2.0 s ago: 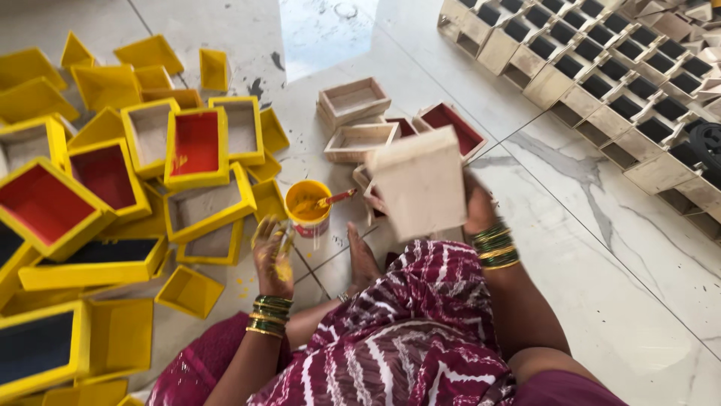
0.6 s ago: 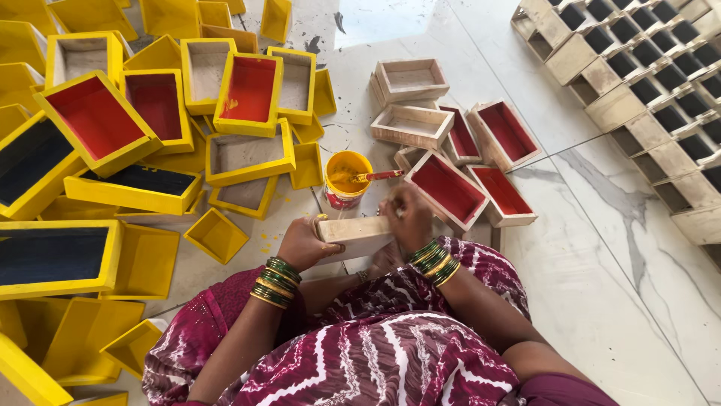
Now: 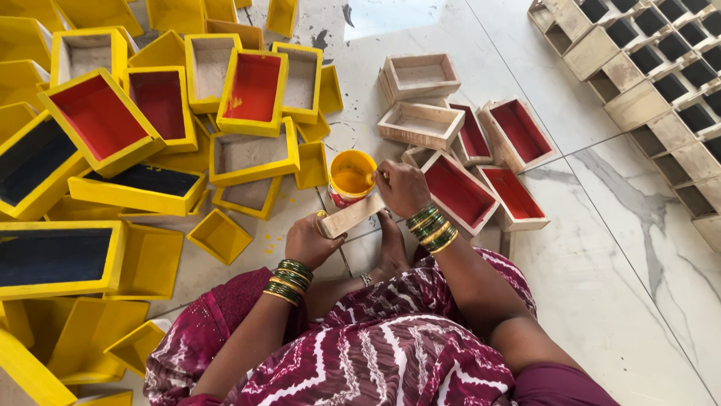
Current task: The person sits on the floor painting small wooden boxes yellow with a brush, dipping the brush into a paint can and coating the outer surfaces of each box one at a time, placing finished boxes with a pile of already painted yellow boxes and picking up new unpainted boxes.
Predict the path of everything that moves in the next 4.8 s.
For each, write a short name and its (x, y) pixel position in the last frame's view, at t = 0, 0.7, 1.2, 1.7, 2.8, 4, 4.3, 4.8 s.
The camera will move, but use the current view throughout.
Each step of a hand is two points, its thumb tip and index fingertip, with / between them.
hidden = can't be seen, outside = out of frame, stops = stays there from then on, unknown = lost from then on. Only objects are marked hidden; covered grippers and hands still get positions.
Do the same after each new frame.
small wooden box: (353, 214) (353, 207) (353, 207) (353, 207) (364, 203) (295, 162) (305, 167) (310, 169)
paintbrush with red handle: (371, 177) (372, 169) (369, 170) (374, 167) (391, 165) (402, 171) (392, 169) (390, 168)
left hand: (346, 237)/(329, 227) (350, 228)/(337, 219) (350, 226)/(343, 217) (350, 226)/(340, 219) (354, 228)/(342, 220) (296, 191)/(272, 186) (308, 193)/(286, 187) (313, 199)/(292, 189)
right hand: (372, 174)/(380, 175) (372, 169)/(377, 169) (362, 174)/(362, 165) (367, 171)/(367, 167) (398, 169)/(393, 165) (426, 183)/(419, 177) (403, 184)/(400, 175) (404, 183)/(401, 175)

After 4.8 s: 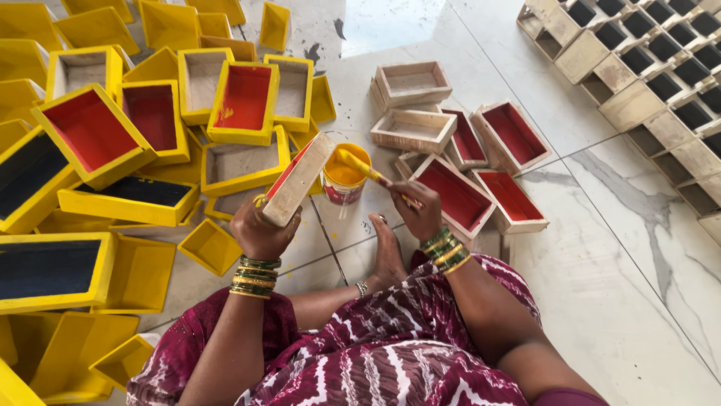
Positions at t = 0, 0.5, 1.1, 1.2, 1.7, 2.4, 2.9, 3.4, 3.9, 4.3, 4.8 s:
small wooden box: (296, 180) (309, 179) stops
paintbrush with red handle: (377, 177) (396, 181) (405, 174) (410, 168) (417, 155) (388, 182) (409, 155) (381, 187) (418, 153) (385, 182) (416, 155)
left hand: (300, 210)/(279, 200) (306, 211)/(287, 205) (309, 206)/(290, 200) stops
right hand: (393, 192)/(389, 184) (419, 190)/(413, 185) (444, 179)/(433, 176) (456, 175)/(443, 172) (468, 175)/(454, 169) (447, 187)/(432, 182) (466, 174)/(454, 168) (444, 189)/(430, 185) (477, 172)/(465, 165) (445, 187)/(430, 182) (469, 173)/(457, 165)

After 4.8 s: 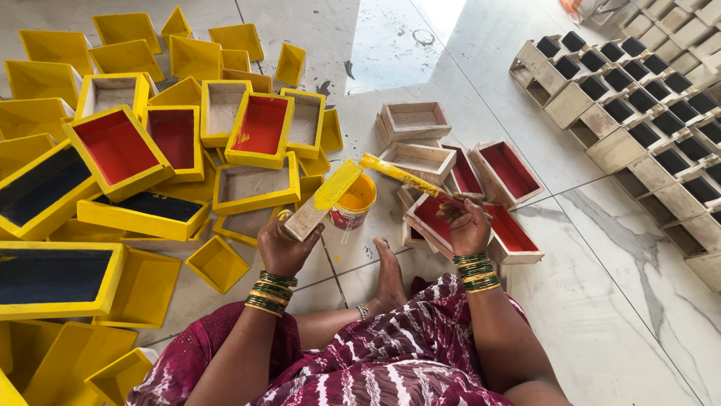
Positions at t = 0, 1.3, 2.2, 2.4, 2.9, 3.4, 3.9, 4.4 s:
paintbrush with red handle: (420, 184) (394, 202) (401, 196) (393, 212) (415, 198) (395, 212) (417, 215) (407, 206)
left hand: (322, 227)/(301, 221) (318, 226)/(302, 217) (326, 229)/(309, 207) (326, 230)/(307, 208) (324, 226)/(301, 201) stops
right hand: (470, 202)/(459, 195) (448, 211)/(432, 206) (454, 212)/(438, 205) (449, 222)/(434, 217) (466, 220)/(451, 212) (449, 234)/(433, 226) (466, 237)/(451, 230) (451, 225)/(436, 219)

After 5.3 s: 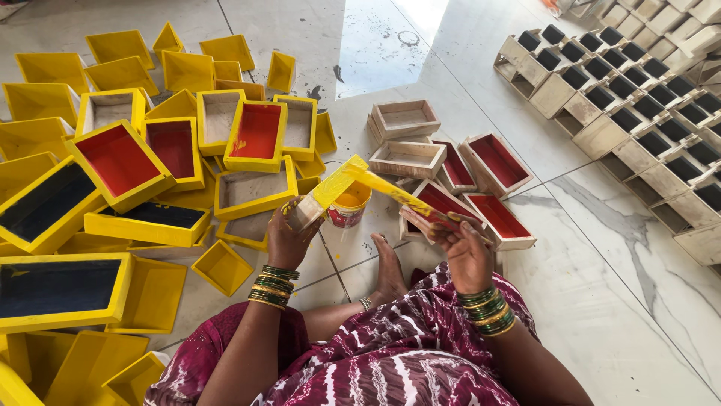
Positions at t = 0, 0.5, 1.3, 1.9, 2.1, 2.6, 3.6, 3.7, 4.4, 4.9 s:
small wooden box: (329, 192) (329, 192) (327, 191) (326, 191) (326, 191) (325, 193) (369, 159) (369, 158) (367, 152) (362, 156)
paintbrush with red handle: (415, 203) (401, 209) (417, 189) (413, 184) (418, 188) (409, 193) (441, 166) (442, 164) (436, 170) (435, 175)
left hand: (321, 222)/(300, 199) (321, 220)/(301, 197) (320, 221)/(298, 199) (318, 221)/(297, 200) (318, 222)/(298, 200) (319, 223)/(299, 202) (374, 163)/(356, 150) (372, 159)/(356, 143) (369, 164)/(347, 142) (362, 178)/(342, 159)
right hand: (468, 227)/(452, 216) (451, 226)/(435, 216) (458, 212)/(447, 206) (448, 206)/(437, 201) (457, 209)/(447, 206) (450, 213)/(437, 205) (485, 201)/(471, 190) (485, 200)/(472, 190) (485, 200)/(470, 191) (491, 203)/(476, 192)

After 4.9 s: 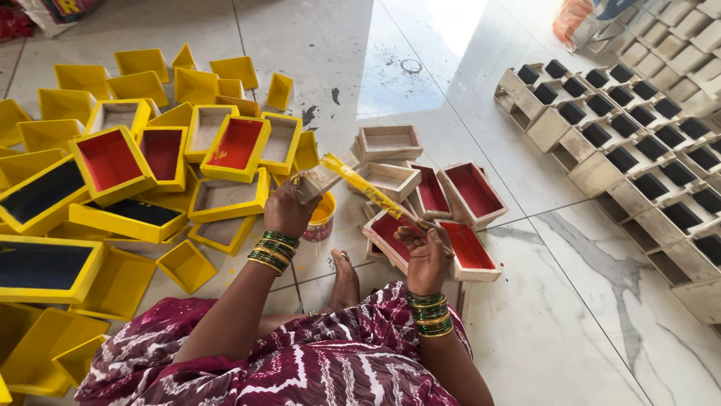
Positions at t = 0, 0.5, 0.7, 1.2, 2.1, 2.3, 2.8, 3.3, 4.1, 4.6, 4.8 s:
paintbrush with red handle: (383, 201) (396, 197) (371, 208) (393, 200) (406, 207) (389, 209) (388, 223) (374, 230) (380, 222) (365, 238) (394, 229)
left hand: (320, 198)/(302, 178) (309, 207)/(289, 183) stops
right hand: (435, 233)/(422, 221) (434, 228)/(426, 219) (415, 235)/(403, 226) (433, 227)/(424, 220) (445, 238)/(435, 229) (430, 241)/(419, 229) (432, 257)/(421, 245) (428, 258)/(417, 248) (397, 265)/(391, 254) (391, 294)/(381, 282) (409, 279)/(403, 266)

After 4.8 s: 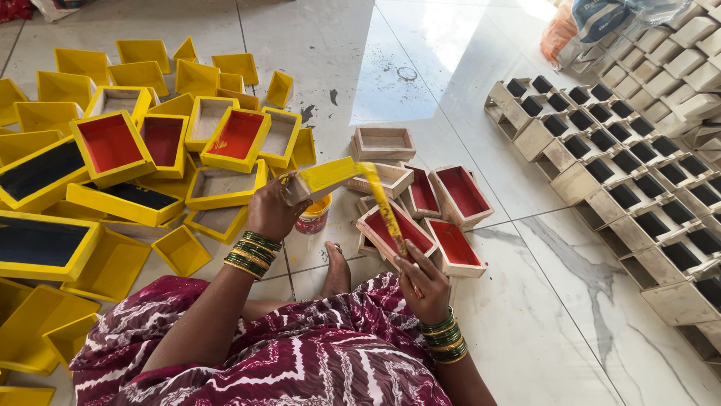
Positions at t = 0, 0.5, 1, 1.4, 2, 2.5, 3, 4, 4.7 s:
paintbrush with red handle: (391, 223) (350, 233) (396, 233) (351, 238) (367, 226) (374, 236) (381, 217) (397, 222) (357, 233)
right hand: (404, 271)/(398, 259) (374, 285)/(365, 274) (411, 284)/(405, 274) (375, 294)/(367, 286) (381, 277)/(377, 267) (396, 290)/(387, 278) (395, 265)/(393, 255) (408, 268)/(406, 257) (378, 284)/(373, 276)

